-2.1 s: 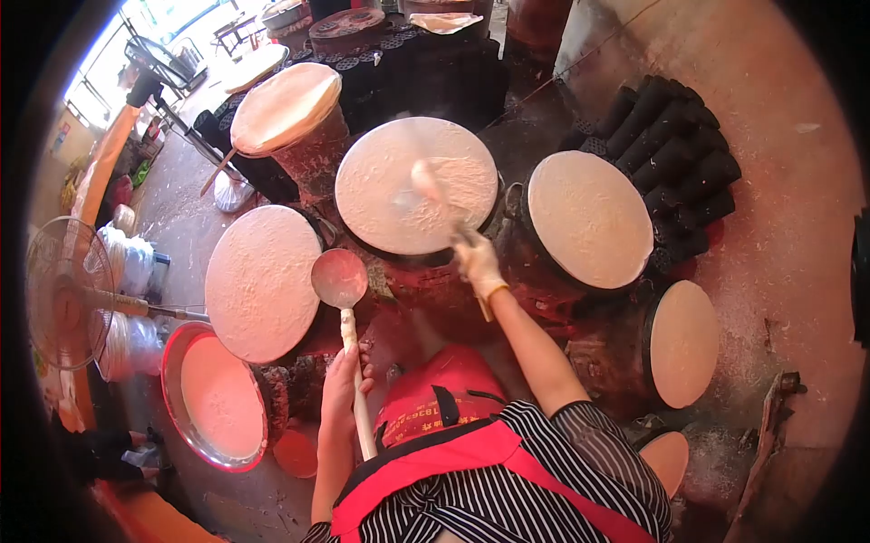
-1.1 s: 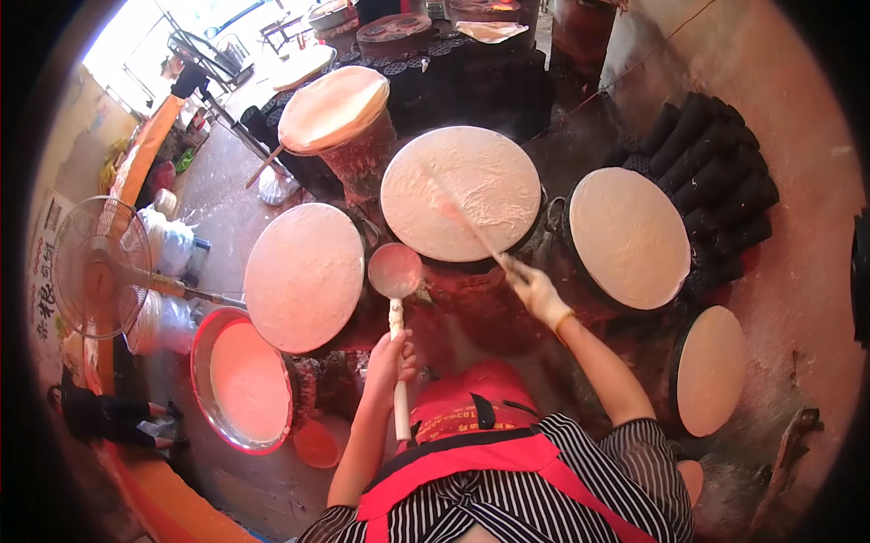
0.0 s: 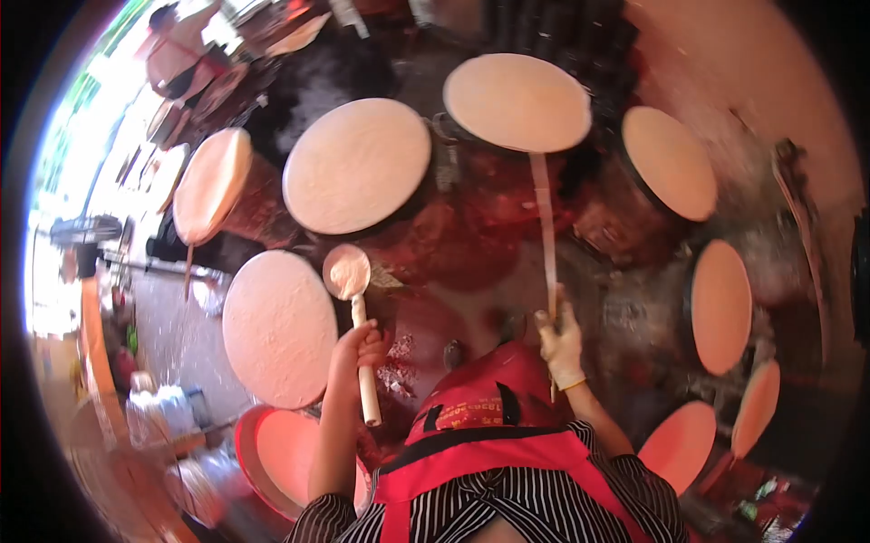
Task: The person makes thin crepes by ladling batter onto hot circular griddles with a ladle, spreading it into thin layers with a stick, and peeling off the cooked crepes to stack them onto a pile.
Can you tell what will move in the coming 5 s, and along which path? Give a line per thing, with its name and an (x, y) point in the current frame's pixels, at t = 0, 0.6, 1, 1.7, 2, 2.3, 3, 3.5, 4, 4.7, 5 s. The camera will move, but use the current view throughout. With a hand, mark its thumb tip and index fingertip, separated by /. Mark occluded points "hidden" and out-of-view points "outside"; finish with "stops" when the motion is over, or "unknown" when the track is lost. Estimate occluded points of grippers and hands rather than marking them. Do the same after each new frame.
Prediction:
metal ladle with pale handle: (357, 307) (470, 332) (505, 266) (606, 201) (619, 237) (553, 214) (537, 166) (628, 186) (688, 275) (736, 196) (754, 221)
long flat wooden spreading stick: (548, 251) (693, 300) (690, 271) (713, 289) (704, 309) (676, 267) (665, 246) (703, 282) (726, 267) (818, 255) hidden
thin round crepe: (722, 307) (722, 307) (722, 307) (722, 307) (722, 307) (722, 307) (722, 307) (722, 307) (722, 307) (774, 310) (828, 384)
left hand: (370, 317)/(369, 323) (472, 336)/(476, 341) (504, 272)/(511, 273) (598, 205)/(610, 211) (610, 241)/(623, 244) (550, 219)/(560, 221) (540, 176)/(545, 175) (626, 197)/(631, 199) (684, 281)/(687, 286) (734, 202)/(734, 208) (750, 221)/(754, 228)
right hand: (543, 313)/(551, 293) (662, 340)/(659, 342) (662, 312)/(659, 314) (678, 336)/(676, 335) (673, 350)/(670, 351) (652, 315)/(649, 317) (644, 288)/(641, 291) (675, 325)/(671, 326) (712, 321)/(718, 324) (808, 311)/(805, 314) unknown

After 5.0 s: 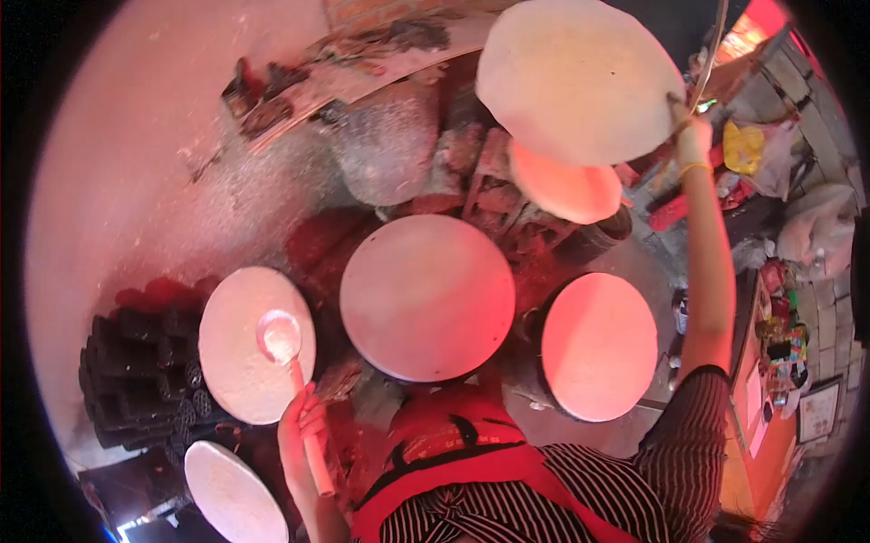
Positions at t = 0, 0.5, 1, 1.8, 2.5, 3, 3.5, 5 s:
metal ladle with pale handle: (296, 376) (411, 464) outside outside outside outside outside (350, 350)
long flat wooden spreading stick: (712, 54) (627, 206) (405, 458) outside outside hidden (540, 504) (475, 339)
thin round crepe: (579, 81) (567, 171) stops
left hand: (299, 389)/(307, 381) (413, 482)/(420, 463) outside outside outside outside outside (363, 352)/(360, 365)
right hand: (668, 92)/(669, 97) (601, 203)/(605, 201) (454, 468)/(447, 469) outside outside outside (596, 499)/(586, 494) (464, 365)/(473, 349)

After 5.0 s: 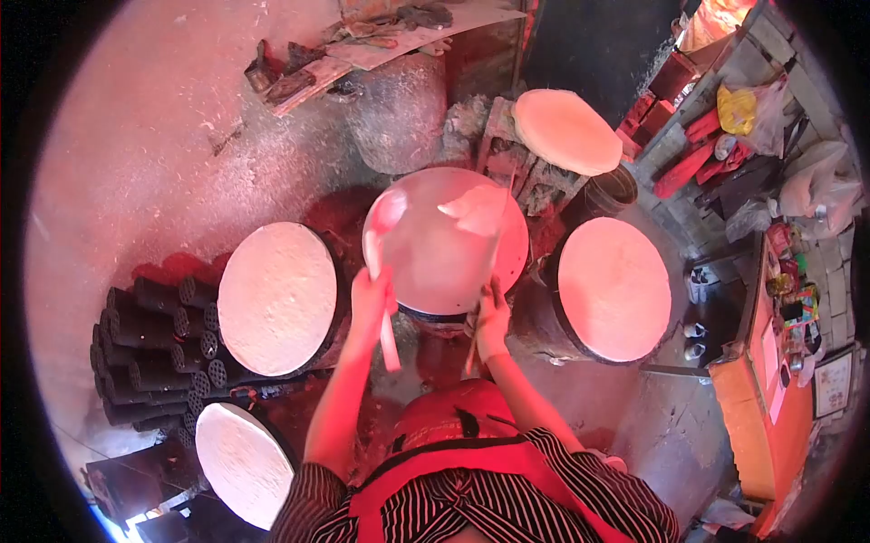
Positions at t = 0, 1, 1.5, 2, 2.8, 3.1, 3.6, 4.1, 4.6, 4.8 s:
metal ladle with pale handle: (375, 258) (355, 385) (409, 416) (441, 445) (407, 428) (359, 469) (344, 506) (375, 492) (435, 455) (460, 439)
long flat wooden spreading stick: (493, 258) (441, 238) (453, 235) (473, 237) (513, 305) (442, 308) (396, 324) (396, 342) (463, 338) (523, 284)
left hand: (388, 260)/(384, 273) (377, 380)/(381, 393) (427, 405)/(431, 403) (461, 428)/(455, 421) (435, 431)/(433, 422) (386, 475)/(385, 464) (372, 514)/(375, 502) (404, 503)/(404, 490) (465, 463)/(464, 451) (487, 443)/(486, 436)
right hand: (485, 282)/(492, 271) (480, 276)/(471, 264) (490, 253)/(479, 247) (532, 241)/(517, 241) (577, 327)/(561, 322) (453, 354)/(443, 341) (395, 335)/(392, 327) (402, 355)/(395, 353) (491, 358)/(475, 347) (554, 307)/(541, 305)

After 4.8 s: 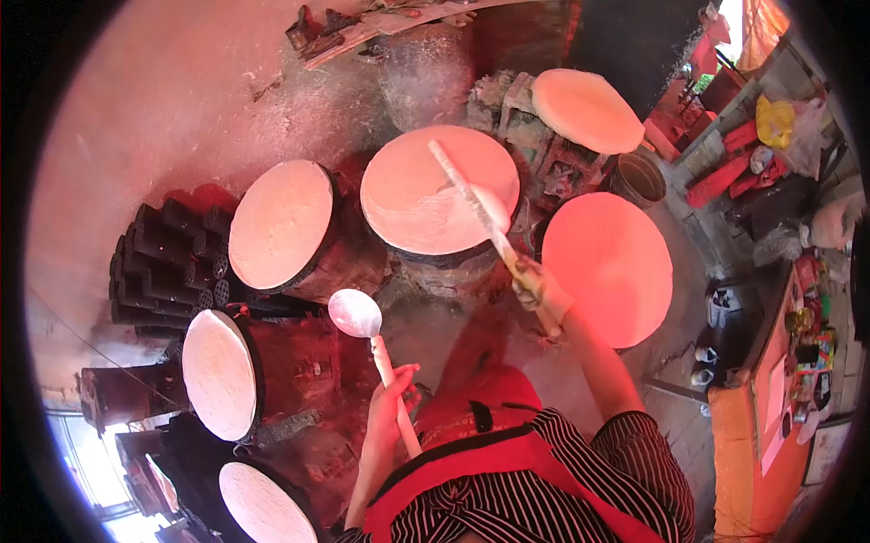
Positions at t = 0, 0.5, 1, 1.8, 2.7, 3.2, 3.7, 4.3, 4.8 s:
metal ladle with pale handle: (382, 358) (389, 328) (389, 321) (382, 268) (471, 368) (597, 369) (615, 360) (566, 246) (533, 181)
long flat wooden spreading stick: (492, 231) (523, 208) (484, 215) (457, 243) (633, 203) (648, 168) (712, 129) (579, 70) (563, 113)
thin round crepe: (606, 269) (606, 269) (606, 269) (606, 269) (606, 269) (602, 270) (635, 250) (618, 95) (598, 101)
left hand: (406, 370)/(411, 365) (404, 340)/(408, 338) (399, 334)/(401, 335) (384, 251)/(390, 251) (470, 373)/(474, 372) (592, 381)/(603, 369) (614, 371)/(622, 362) (569, 254)/(572, 254) (541, 191)/(542, 192)
right hand: (520, 258)/(510, 256) (516, 241)/(516, 232) (494, 237)/(493, 226) (474, 278)/(472, 270) (641, 255)/(642, 245) (666, 213)/(663, 213) (700, 189)/(697, 187) (668, 78)/(663, 68) (610, 137)/(610, 129)

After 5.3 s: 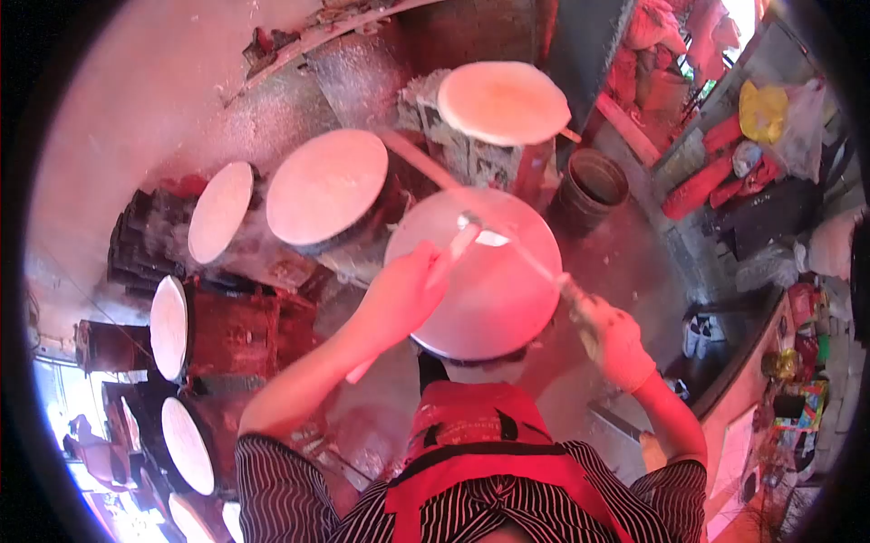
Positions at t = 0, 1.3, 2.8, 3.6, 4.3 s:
metal ladle with pale handle: (442, 265) (336, 403) (395, 475) (424, 500) (336, 466)
long flat wooden spreading stick: (496, 228) (491, 257) (475, 287) (495, 303) (540, 389)
left hand: (441, 272)/(431, 255) (353, 413)/(350, 422) (407, 466)/(412, 461) (444, 506)/(440, 490) (347, 474)/(354, 472)
right hand: (582, 320)/(565, 282) (482, 287)/(492, 272) (507, 313)/(497, 297) (562, 321)/(543, 307) (513, 445)/(501, 431)

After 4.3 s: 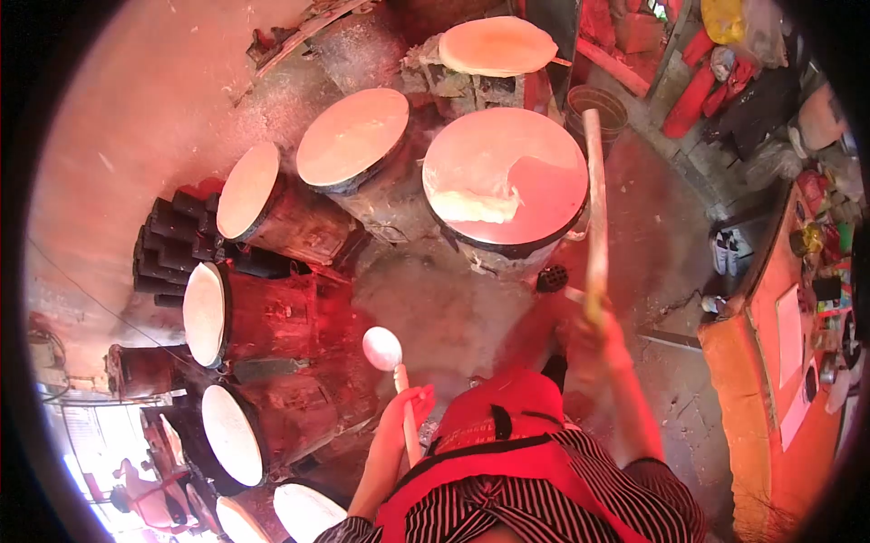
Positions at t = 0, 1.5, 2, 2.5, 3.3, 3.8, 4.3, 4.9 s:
metal ladle with pale handle: (401, 380) (464, 369) (488, 338) (472, 321) (510, 233) (461, 263) (309, 358) (228, 356)
long flat wooden spreading stick: (597, 231) (536, 240) (559, 186) (582, 205) (579, 229) (538, 224) (398, 277) (200, 286)
left hand: (414, 387)/(421, 386) (480, 366)/(486, 362) (506, 337)/(513, 336) (488, 333)/(488, 337) (516, 238)/(515, 239) (467, 260)/(468, 264) (319, 358)/(320, 363) (229, 354)/(232, 353)
right hand: (587, 298)/(571, 288) (578, 260)/(570, 267) (580, 202)/(573, 188) (579, 228)/(577, 216) (590, 264)/(585, 250) (564, 254)/(562, 234) (459, 320)/(454, 297) (218, 283)/(227, 280)

